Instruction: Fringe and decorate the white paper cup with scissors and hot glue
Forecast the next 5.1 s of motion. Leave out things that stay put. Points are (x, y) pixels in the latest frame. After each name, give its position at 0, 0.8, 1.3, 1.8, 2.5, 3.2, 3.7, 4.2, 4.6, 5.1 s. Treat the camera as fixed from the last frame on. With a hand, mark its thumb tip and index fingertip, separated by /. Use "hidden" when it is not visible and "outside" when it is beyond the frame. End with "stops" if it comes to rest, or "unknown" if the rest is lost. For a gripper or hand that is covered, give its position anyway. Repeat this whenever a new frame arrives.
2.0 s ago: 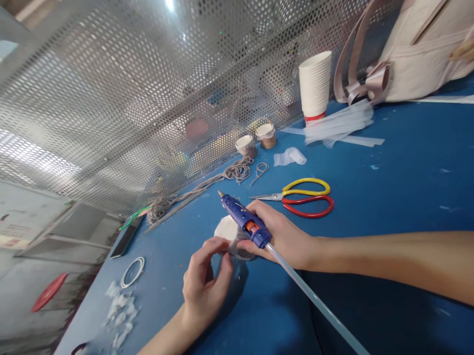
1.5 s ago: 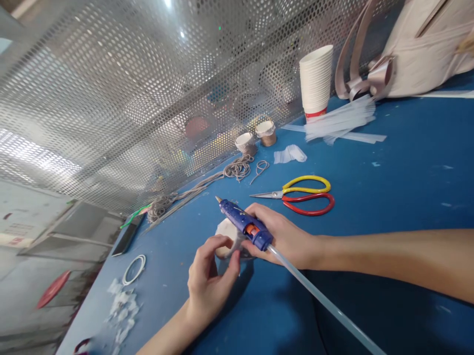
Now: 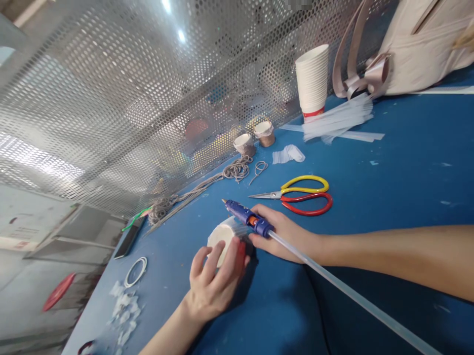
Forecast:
blue hot glue gun: (249, 218) (250, 214) (251, 214) (250, 213) (252, 212) (261, 203) stops
small paper cup wrapped in sheer ruffle: (228, 243) (226, 239) (225, 238) (224, 238) (226, 243) (226, 243) (226, 243) (226, 243) (227, 233) (227, 232)
left hand: (235, 254)/(247, 251) (255, 274)/(257, 253) stops
right hand: (251, 240)/(250, 227) (252, 235)/(247, 225) (251, 234)/(245, 223) (251, 234)/(250, 224) (252, 233)/(248, 223) (248, 223)/(254, 225) (252, 222)/(252, 214) (256, 217)/(253, 212) stops

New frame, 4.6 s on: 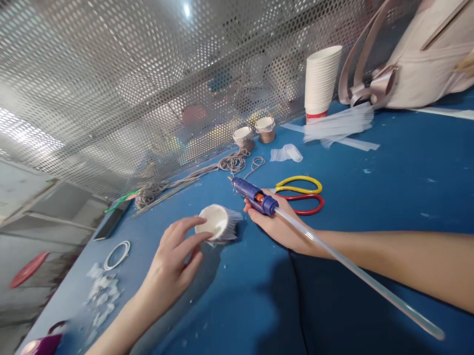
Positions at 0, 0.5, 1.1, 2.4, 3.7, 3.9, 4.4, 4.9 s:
blue hot glue gun: (255, 197) (256, 197) (258, 210) (258, 229) (251, 246) stops
small paper cup wrapped in sheer ruffle: (218, 224) (218, 223) (215, 224) (215, 224) (218, 217) (216, 215) stops
left hand: (197, 244)/(213, 238) (176, 242)/(183, 230) (209, 235)/(218, 231) (196, 224)/(202, 215) (204, 233)/(206, 220) (203, 233)/(205, 219) (201, 231)/(201, 221) (202, 232)/(203, 222)
right hand: (249, 211)/(248, 207) (250, 211)/(249, 207) (247, 223)/(247, 219) (251, 249)/(261, 245) (257, 257)/(264, 257) stops

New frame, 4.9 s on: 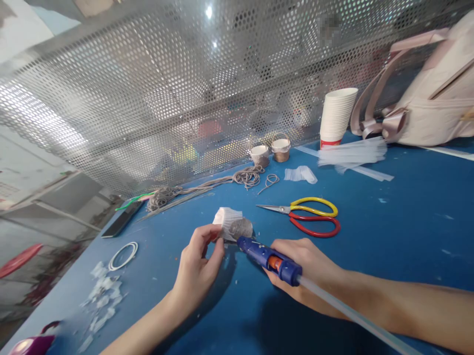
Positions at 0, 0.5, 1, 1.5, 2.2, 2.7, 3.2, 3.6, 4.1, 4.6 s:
blue hot glue gun: (267, 260) (269, 257) (277, 215) (245, 208) (246, 211) (248, 214) stops
right hand: (272, 272)/(283, 273) (271, 269)/(284, 271) (260, 235)/(266, 228) (227, 236)/(241, 221) (234, 235)/(246, 226) (240, 235)/(247, 227) (239, 242)/(243, 228) (233, 235)/(244, 228) (234, 234)/(244, 229) (241, 238)/(245, 229)

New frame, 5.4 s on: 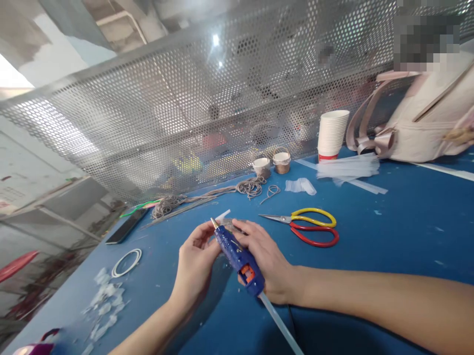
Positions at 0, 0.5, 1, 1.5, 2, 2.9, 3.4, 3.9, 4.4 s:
blue hot glue gun: (239, 259) (250, 248) (264, 224) (265, 219) (266, 214) (268, 212) (293, 222) (289, 224) (289, 227)
small paper cup wrapped in sheer ruffle: (224, 224) (223, 232) (227, 232) (238, 232) (238, 230) (241, 231) (241, 231) (244, 229) (240, 229)
left hand: (228, 235)/(221, 225) (222, 233)/(215, 225) (220, 237)/(219, 225) (223, 246)/(232, 232) (253, 243)/(241, 244) (248, 254)/(241, 231) (224, 243)/(235, 240) (228, 238)/(240, 233) (232, 241)/(240, 240)
right hand: (237, 276)/(226, 238) (243, 260)/(234, 237) (251, 237)/(246, 217) (254, 230)/(251, 219) (257, 226)/(254, 215) (258, 225)/(255, 213) (277, 232)/(275, 223) (275, 236)/(272, 229) (274, 237)/(275, 238)

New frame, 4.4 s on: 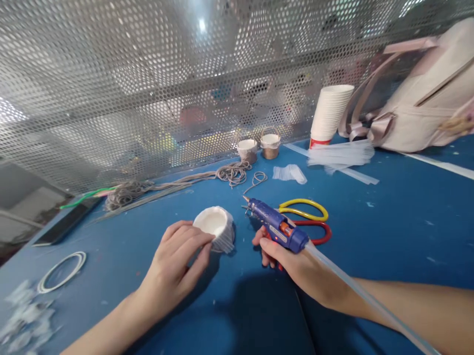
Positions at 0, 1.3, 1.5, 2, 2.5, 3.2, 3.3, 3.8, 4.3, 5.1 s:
blue hot glue gun: (277, 225) (264, 261) (274, 230) (251, 209) (252, 215) (260, 209) (259, 211) (245, 218) (250, 225) (254, 230)
small paper cup wrapped in sheer ruffle: (216, 229) (214, 232) (217, 228) (213, 235) (217, 244) (209, 230) (210, 232) (216, 242) (210, 234) (193, 228)
left hand: (204, 245)/(215, 243) (197, 225)/(203, 234) (202, 231)/(211, 226) (201, 245)/(209, 229) (195, 256)/(215, 237) (197, 229)/(199, 224) (198, 230)/(200, 225) (208, 239)/(213, 225) (201, 238)/(202, 218) (189, 229)/(190, 235)
right hand: (259, 238)/(260, 238) (260, 274)/(255, 273) (254, 244)/(252, 237) (224, 232)/(231, 226) (230, 235)/(236, 229) (238, 226)/(243, 218) (237, 228)/(241, 220) (229, 238)/(233, 228) (232, 240)/(234, 234) (246, 247)/(244, 242)

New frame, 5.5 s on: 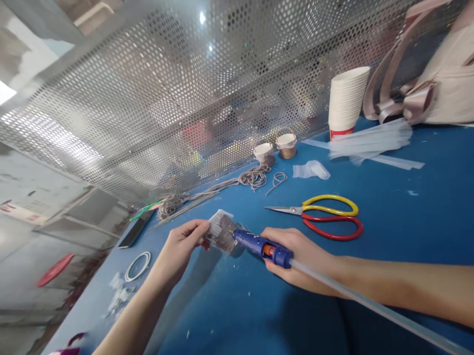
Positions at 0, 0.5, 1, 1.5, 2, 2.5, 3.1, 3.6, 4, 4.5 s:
blue hot glue gun: (262, 248) (265, 251) (260, 253) (260, 251) (262, 251) (263, 251) (263, 248) (274, 242) (271, 249) (266, 252)
small paper cup wrapped in sheer ruffle: (224, 233) (230, 236) (232, 238) (233, 235) (233, 233) (232, 232) (233, 232) (229, 229) (230, 230) (233, 231)
left hand: (212, 224)/(214, 237) (224, 231)/(222, 227) (225, 233)/(225, 228) (223, 235)/(224, 229) (222, 235)/(224, 229) (223, 236)/(225, 229) (223, 237)/(224, 229) (217, 232)/(220, 229) (217, 231)/(220, 231) (222, 234)/(223, 233)
right hand: (270, 263)/(270, 258) (270, 265)/(269, 261) (264, 270)/(264, 265) (264, 266)/(271, 264) (264, 265)/(273, 267) (265, 263)/(274, 265) (266, 263)/(276, 265) (268, 254)/(277, 258) (267, 262)/(280, 265) (265, 267)/(278, 268)

